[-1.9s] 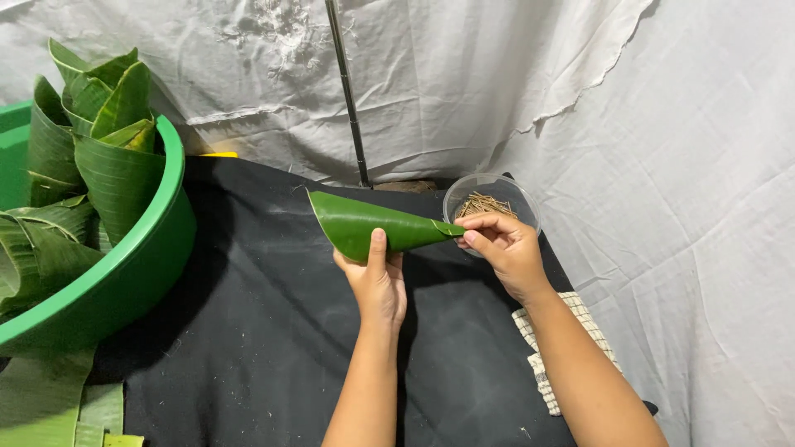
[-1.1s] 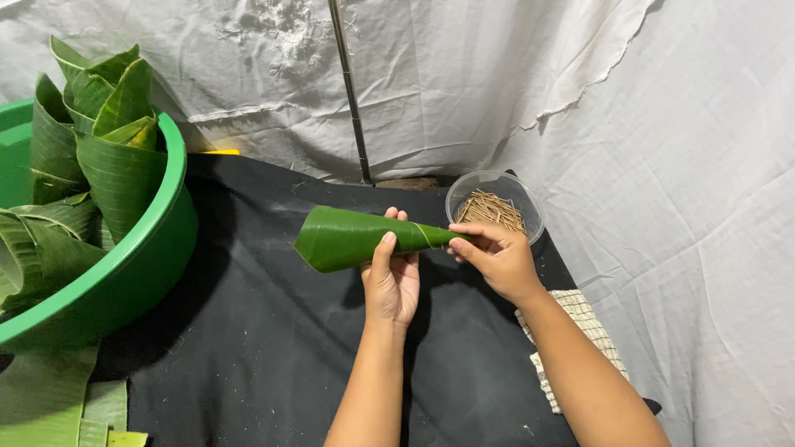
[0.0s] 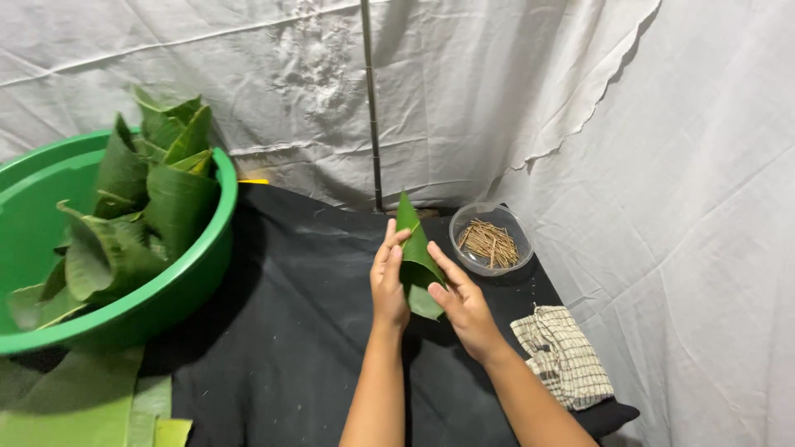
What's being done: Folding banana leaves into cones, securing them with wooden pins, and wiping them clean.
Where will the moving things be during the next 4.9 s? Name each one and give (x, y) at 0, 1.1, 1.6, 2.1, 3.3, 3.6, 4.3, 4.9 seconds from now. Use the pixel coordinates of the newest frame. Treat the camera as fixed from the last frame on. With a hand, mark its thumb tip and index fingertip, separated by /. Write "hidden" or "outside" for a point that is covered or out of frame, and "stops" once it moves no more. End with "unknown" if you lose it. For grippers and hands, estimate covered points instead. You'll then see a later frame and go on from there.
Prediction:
rolled banana leaf cone: (416, 258) (168, 256) (222, 201) stops
flat tapered banana leaf piece: (77, 407) (77, 407) (77, 407) (117, 414) (253, 445) (365, 386) (418, 363) (429, 358)
white checkered cloth: (563, 356) (563, 356) (563, 356) (563, 356) (563, 356) (563, 356) (573, 340) (373, 365)
left hand: (398, 248)/(407, 232) (147, 285)/(141, 267) (51, 397)/(68, 375) outside outside outside/(282, 417) (372, 432)/(360, 392) (375, 441)/(347, 383)
right hand: (432, 284)/(433, 246) (197, 246)/(208, 232) (176, 375)/(177, 343) outside (305, 406)/(297, 360) (462, 374)/(460, 340) (558, 366)/(568, 333) (390, 388)/(369, 353)

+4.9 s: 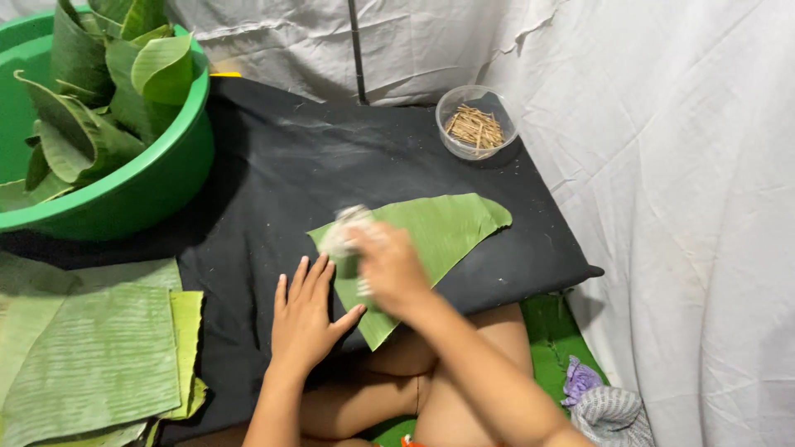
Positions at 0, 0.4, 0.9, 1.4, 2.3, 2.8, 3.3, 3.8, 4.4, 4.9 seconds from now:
flat tapered banana leaf piece: (407, 248) (386, 253) (380, 267) (389, 256) (405, 250) (394, 251) (405, 246) (395, 251) stops
white checkered cloth: (352, 242) (389, 220) (401, 241) (398, 287) (351, 241) (481, 198) (342, 229) (481, 196) (364, 272) (498, 214)
left hand: (361, 308)/(331, 265) (362, 309)/(331, 269) (347, 295)/(332, 270) (344, 297)/(331, 271) (349, 302)/(330, 271) (351, 301)/(332, 270) (354, 306)/(328, 271) (356, 303)/(331, 269) (366, 316)/(331, 266) (367, 315)/(331, 264)
right hand: (369, 262)/(346, 233) (397, 241)/(383, 219) (419, 239)/(417, 225) (408, 296)/(394, 279) (339, 258)/(340, 225) (477, 213)/(480, 189) (336, 249)/(320, 230) (476, 206)/(464, 189) (368, 283)/(349, 268) (497, 215)/(485, 203)

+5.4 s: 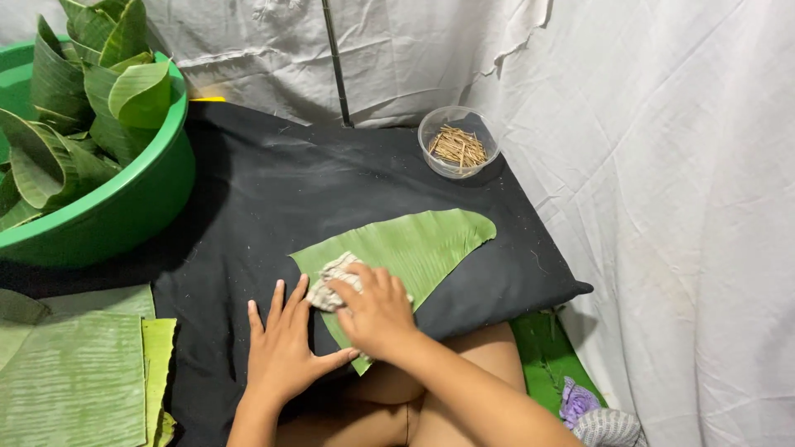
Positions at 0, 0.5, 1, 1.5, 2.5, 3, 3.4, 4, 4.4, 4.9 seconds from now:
white checkered cloth: (338, 283) (471, 215) (318, 259) (435, 221) (439, 238) (432, 235) (442, 211) (338, 254) (396, 253) (391, 273)
left hand: (356, 354)/(313, 299) (356, 352)/(314, 290) (357, 353)/(312, 288) (354, 353)/(311, 291) (356, 353)/(312, 291) (409, 315)/(407, 278) (476, 248)/(458, 209) (361, 286)/(346, 253) (400, 269)/(402, 247) (398, 306)/(399, 271)
right hand: (342, 309)/(333, 282) (470, 227)/(464, 207) (313, 276)/(304, 255) (437, 232)/(426, 205) (438, 257)/(434, 226) (431, 236)/(436, 209) (480, 207)/(464, 202) (464, 216)/(457, 213) (500, 204)/(469, 207) (481, 207)/(458, 216)

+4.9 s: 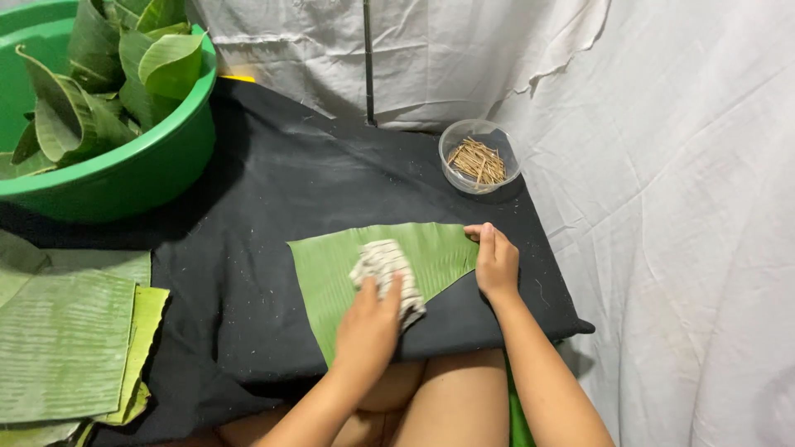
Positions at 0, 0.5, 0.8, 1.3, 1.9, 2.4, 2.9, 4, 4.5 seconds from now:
white checkered cloth: (388, 278) (323, 294) (405, 270) (312, 319) (439, 243) (320, 269) (332, 262) (332, 266) (332, 256)
left hand: (389, 314)/(396, 278) (319, 333)/(334, 287) (419, 299)/(413, 264) (317, 368)/(323, 315) (447, 268)/(447, 241) (338, 304)/(308, 253) (365, 281)/(356, 251) (351, 277)/(345, 242) (333, 262)/(320, 235)
right hand: (489, 226)/(465, 231) (488, 226)/(465, 233) (489, 226)/(466, 233) (483, 227)/(462, 236) (486, 226)/(463, 238) (467, 231)/(460, 235) (344, 367)/(343, 362) (348, 371)/(349, 363) (334, 273)/(333, 253)

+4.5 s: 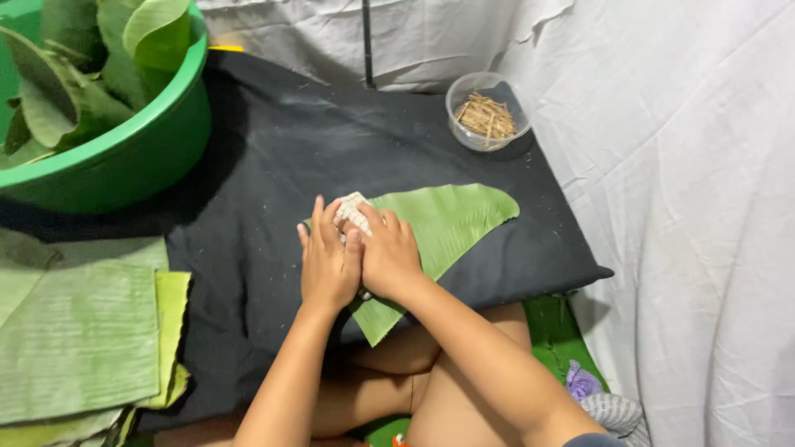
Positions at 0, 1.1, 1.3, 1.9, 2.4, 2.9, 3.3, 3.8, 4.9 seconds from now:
flat tapered banana leaf piece: (410, 241) (405, 238) (406, 237) (402, 263) (410, 259) (409, 256) (404, 260) stops
white checkered cloth: (354, 223) (562, 205) (562, 205) (562, 205) (541, 199) (348, 248) (415, 218) (469, 199) (449, 213)
left hand: (355, 230)/(338, 205) (389, 337)/(406, 297) (354, 310)/(392, 274) (315, 258)/(286, 207) (362, 290)/(340, 252) (360, 296)/(327, 251) (361, 294)/(326, 249) (371, 310)/(325, 247) (353, 291)/(327, 251)
right hand: (355, 242)/(351, 222) (506, 250)/(482, 214) (488, 253)/(470, 228) (485, 202)/(486, 191) (550, 210)/(541, 188) (349, 268)/(341, 244) (417, 231)/(403, 211) (475, 207)/(467, 191) (453, 223)/(445, 205)

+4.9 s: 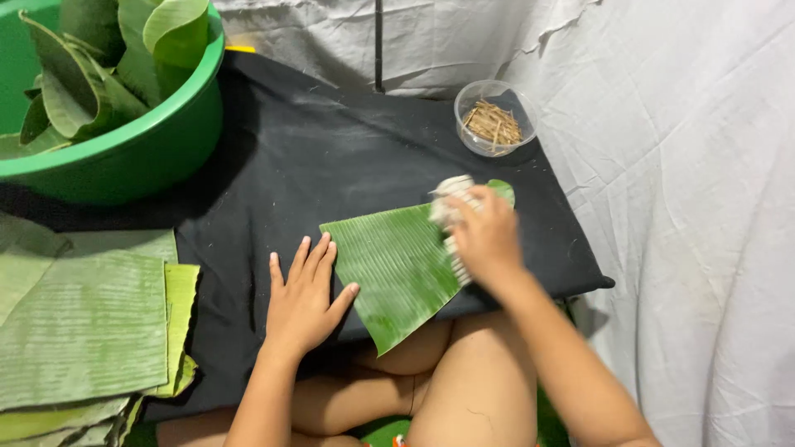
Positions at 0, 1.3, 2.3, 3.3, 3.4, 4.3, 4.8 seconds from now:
white checkered cloth: (455, 214) (362, 291) (403, 265) (397, 219) (438, 203) (462, 214) (383, 241)
left hand: (357, 288)/(333, 248) (341, 286)/(333, 247) (347, 285)/(333, 248) (362, 299)/(329, 246) (362, 300)/(329, 245) (493, 224)/(476, 193) (386, 247)/(390, 224)
right hand: (457, 224)/(450, 206) (364, 307)/(347, 281) (407, 284)/(394, 250) (400, 233)/(378, 202) (436, 216)/(426, 184) (490, 181)/(472, 177) (487, 182)/(469, 187)

